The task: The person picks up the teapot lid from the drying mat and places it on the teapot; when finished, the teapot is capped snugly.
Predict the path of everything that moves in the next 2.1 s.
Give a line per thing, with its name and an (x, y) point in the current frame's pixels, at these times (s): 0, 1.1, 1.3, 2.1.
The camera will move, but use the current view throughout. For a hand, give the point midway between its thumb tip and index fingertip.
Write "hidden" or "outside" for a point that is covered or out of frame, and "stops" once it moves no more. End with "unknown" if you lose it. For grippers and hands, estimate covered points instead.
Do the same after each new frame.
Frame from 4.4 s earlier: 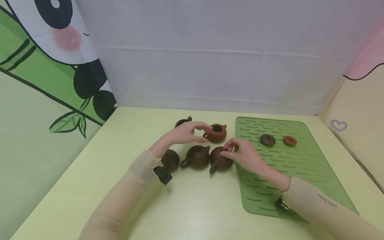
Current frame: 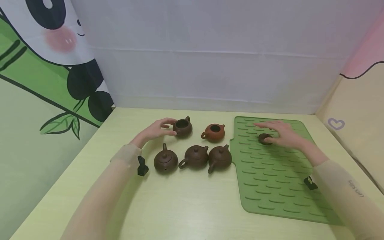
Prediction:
dark brown teapot lid: (265, 139) (265, 139) (265, 139) (235, 117)
right hand: (253, 132) (261, 137) (260, 136) (230, 114)

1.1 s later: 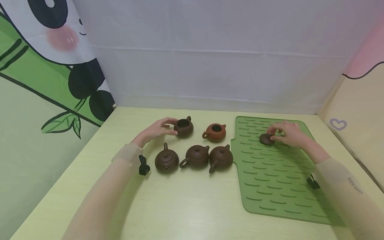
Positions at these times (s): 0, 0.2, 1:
dark brown teapot lid: (267, 139) (266, 139) (236, 117)
right hand: (263, 137) (262, 136) (232, 114)

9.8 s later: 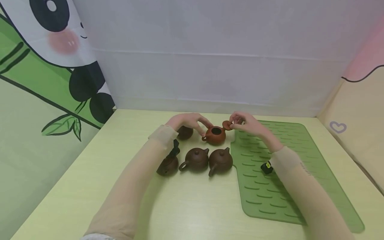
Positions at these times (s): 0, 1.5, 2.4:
red-orange teapot lid: (228, 125) (216, 131) (216, 131)
right hand: (224, 125) (212, 130) (213, 130)

